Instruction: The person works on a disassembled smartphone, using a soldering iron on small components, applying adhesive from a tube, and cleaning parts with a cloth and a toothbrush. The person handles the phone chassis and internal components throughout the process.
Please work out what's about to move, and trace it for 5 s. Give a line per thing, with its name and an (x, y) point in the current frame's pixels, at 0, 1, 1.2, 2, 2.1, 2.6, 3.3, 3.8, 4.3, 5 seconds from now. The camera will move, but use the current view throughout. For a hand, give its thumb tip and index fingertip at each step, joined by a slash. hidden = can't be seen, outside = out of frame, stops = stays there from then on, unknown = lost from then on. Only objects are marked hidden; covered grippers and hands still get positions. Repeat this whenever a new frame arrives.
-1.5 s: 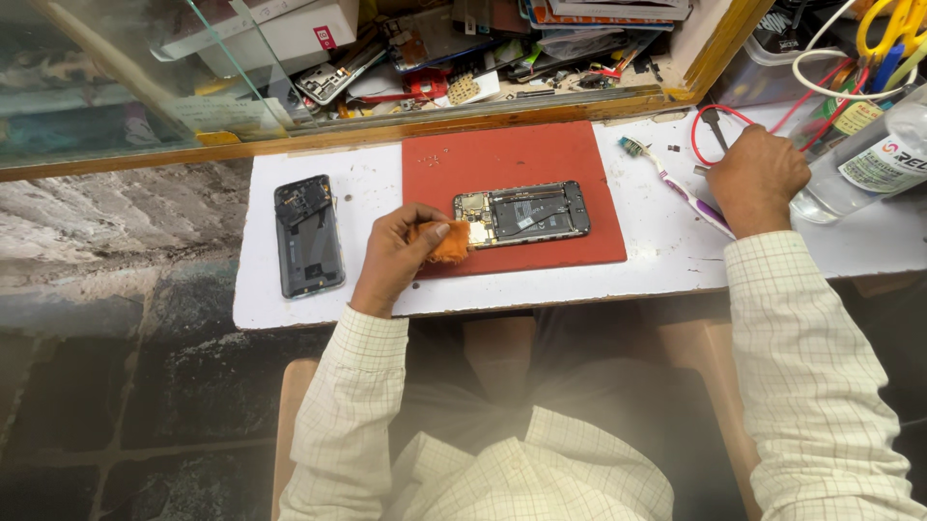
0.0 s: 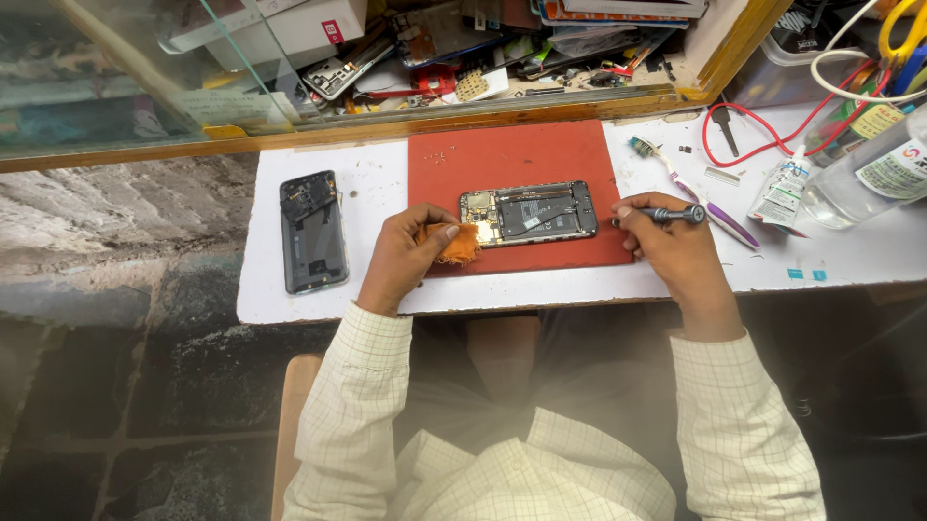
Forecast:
orange cloth: (458, 245) (568, 237) (566, 237) (645, 196) (555, 207) (451, 242) (466, 229) stops
grey precision screwdriver: (666, 214) (620, 206) (620, 208) (771, 238) (742, 246) (604, 220) (521, 229) stops
left hand: (454, 229)/(456, 227) (565, 219)/(571, 216) (570, 218)/(576, 215) (639, 192)/(636, 169) (558, 209)/(555, 180) (451, 232)/(451, 217) (464, 218)/(461, 211) stops
right hand: (625, 213)/(617, 213) (626, 199)/(615, 192) (621, 206)/(618, 196) (797, 205)/(758, 222) (792, 208)/(744, 223) (615, 206)/(594, 206) (498, 230)/(496, 213) stops

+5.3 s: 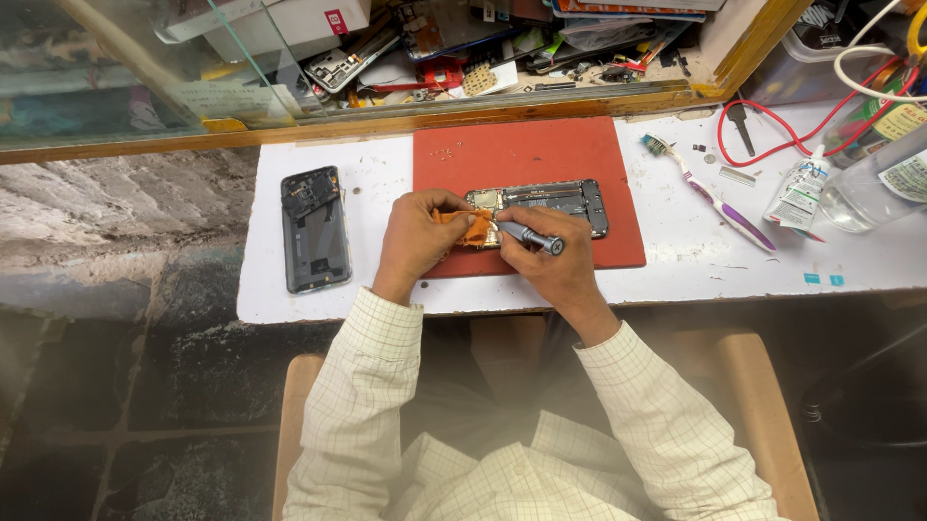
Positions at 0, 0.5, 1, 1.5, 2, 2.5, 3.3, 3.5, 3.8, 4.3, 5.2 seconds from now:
orange cloth: (472, 229) (473, 229) (474, 249) (482, 223) (482, 223) (482, 223) (546, 232) (693, 159) (715, 162) (715, 170) (715, 170)
grey precision screwdriver: (526, 234) (527, 233) (563, 229) (545, 229) (542, 230) (543, 230) (596, 199) (730, 125) (741, 140) (733, 169) (733, 169)
left hand: (470, 217)/(469, 211) (471, 218)/(470, 212) (474, 235)/(474, 227) (479, 212)/(478, 208) (480, 213)/(478, 208) (479, 214)/(478, 208) (516, 229)/(504, 200) (483, 250)/(460, 186) (486, 258)/(467, 185) (486, 256)/(465, 184) (299, 197)/(271, 179)
right hand: (504, 233)/(501, 215) (503, 232)/(500, 215) (527, 230)/(526, 217) (513, 228)/(512, 211) (513, 230)/(510, 213) (512, 229)/(509, 213) (577, 212)/(570, 200) (716, 146)/(716, 124) (748, 156)/(760, 135) (739, 158)/(751, 144) (637, 233)/(642, 222)

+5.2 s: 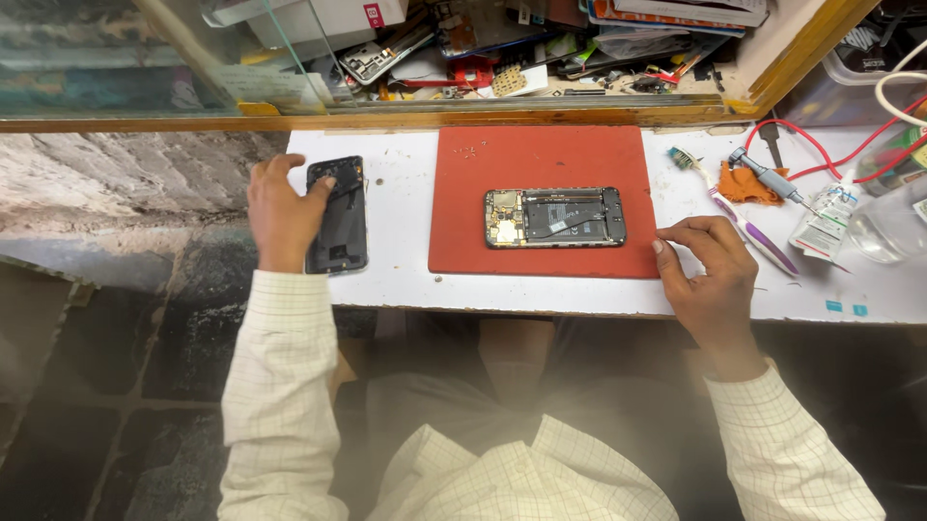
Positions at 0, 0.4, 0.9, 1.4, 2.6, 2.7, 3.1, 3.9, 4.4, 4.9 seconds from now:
phone back cover: (338, 217) (336, 222) (348, 228) (345, 232) (350, 233) (350, 233) (350, 233) (350, 233) (350, 233) (325, 230)
small black motherboard cover plate: (338, 178) (334, 181) (338, 184) (339, 186) (339, 174) (338, 171) (336, 171) (391, 155) (448, 183) (438, 182)
left hand: (326, 184)/(300, 165) (337, 192)/(302, 166) (346, 195)/(317, 175) (352, 208)/(323, 179) (343, 184)/(339, 146) (341, 182)/(338, 143) (344, 170)/(344, 150) (391, 160)/(386, 133) (452, 193)/(418, 153) (386, 216)/(322, 205)
right hand: (657, 242)/(662, 232) (652, 243)/(657, 233) (650, 245)/(654, 235) (651, 244)/(656, 236) (651, 245)/(653, 237) (652, 245)/(653, 236) (652, 245)/(653, 236) (650, 245)/(652, 237) (654, 244)/(657, 237) (743, 240)/(751, 229)

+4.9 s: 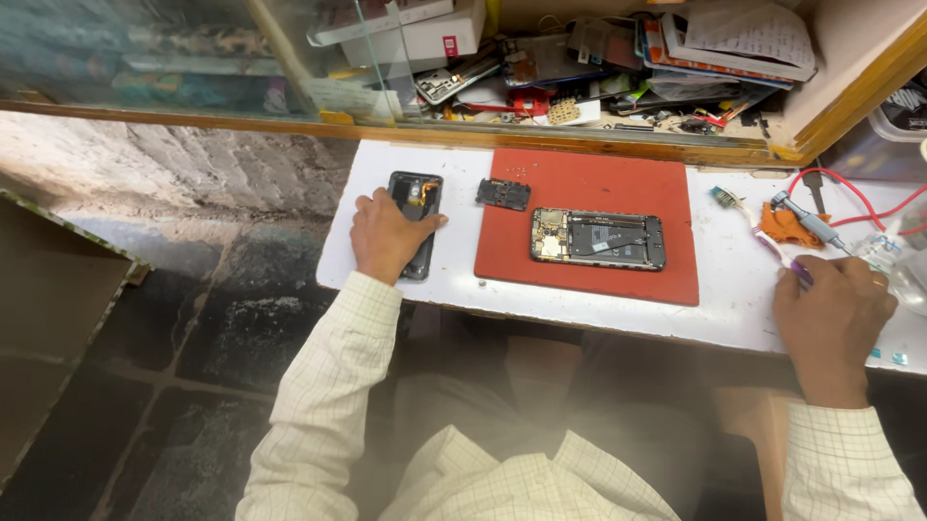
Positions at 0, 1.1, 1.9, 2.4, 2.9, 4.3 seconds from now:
phone back cover: (414, 223) (405, 211) (412, 204) (402, 212) (409, 213) (468, 222)
purple and white toothbrush: (768, 242) (430, 231) (427, 231) (471, 284) (522, 278) (536, 222)
left hand: (444, 223)/(386, 206) (362, 184)/(415, 134) (371, 179)/(423, 134) (361, 181)/(411, 136) (360, 184)/(411, 144) (434, 173)/(505, 171)
right hand: (793, 284)/(802, 275) (468, 268)/(457, 232) (459, 272)/(449, 234) (505, 326)/(489, 291) (551, 326)/(540, 289) (556, 269)/(551, 231)

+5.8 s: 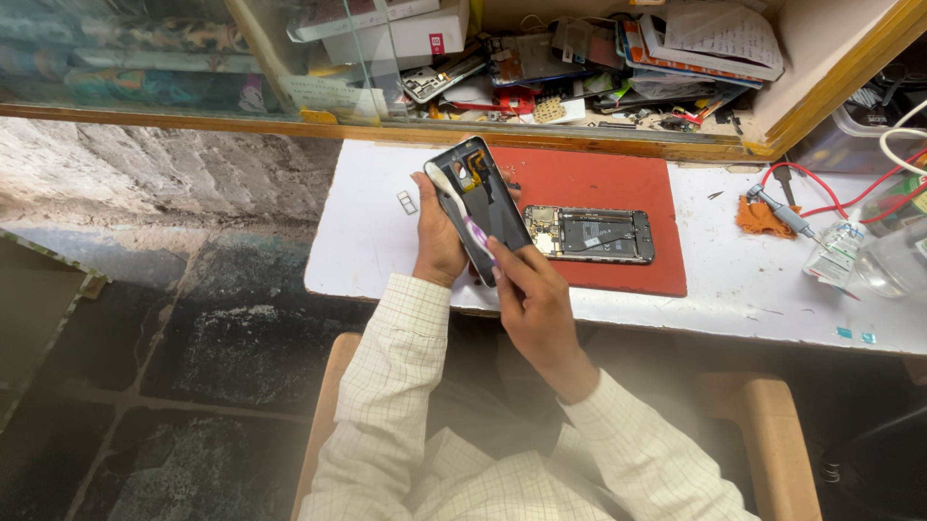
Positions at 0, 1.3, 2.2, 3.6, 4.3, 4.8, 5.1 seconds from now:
phone back cover: (479, 210) (473, 212) (477, 213) (466, 343) (367, 205) (357, 208) (357, 208)
small black motherboard cover plate: (513, 191) (513, 191) (513, 191) (513, 191) (513, 191) (507, 183) (508, 214)
purple and white toothbrush: (474, 229) (505, 253) (497, 240) (528, 387) (645, 316) (624, 321) (543, 272)
left hand: (410, 174)/(477, 151) (403, 174)/(476, 157) (406, 174)/(470, 143) (491, 393)/(494, 287) (376, 173)/(348, 153) (478, 180)/(464, 187) (464, 197)/(465, 195)
right hand: (499, 273)/(491, 243) (524, 292)/(518, 260) (518, 283)/(510, 253) (571, 423)/(541, 394) (660, 363)/(636, 333) (633, 365)/(621, 330) (561, 311)/(558, 275)

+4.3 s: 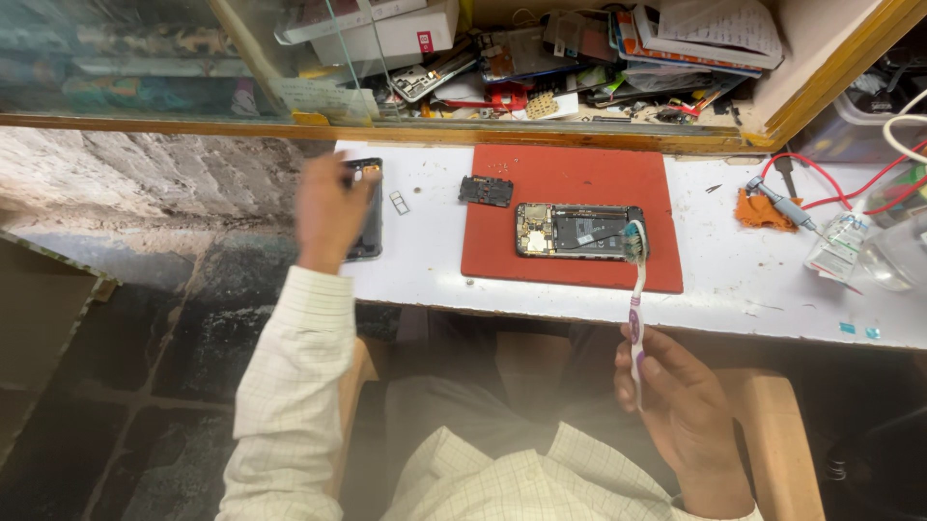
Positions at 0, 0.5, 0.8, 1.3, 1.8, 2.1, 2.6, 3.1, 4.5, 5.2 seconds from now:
small black motherboard cover plate: (487, 191) (482, 185) (479, 216) (464, 214) (455, 219) (452, 211) (456, 203) (453, 210) (567, 182) (439, 197)
purple and white toothbrush: (636, 316) (615, 321) (533, 272) (513, 243) (506, 245) (526, 242) (479, 270) (589, 258) hidden (507, 446)
left hand: (369, 178)/(341, 159) (470, 183)/(456, 189) (455, 200)/(456, 197) (413, 186)/(487, 171) (407, 187)/(482, 169) (405, 187)/(478, 166) (406, 185)/(479, 164) (403, 187)/(477, 166) (429, 162)/(495, 155) (406, 175)/(469, 162)
right hand: (651, 363)/(627, 333) (625, 365)/(613, 330) (551, 311)/(547, 275) (512, 303)/(502, 254) (518, 300)/(506, 255) (531, 299)/(518, 264) (519, 304)/(505, 257) (588, 281)/(588, 241) outside (519, 453)/(504, 441)

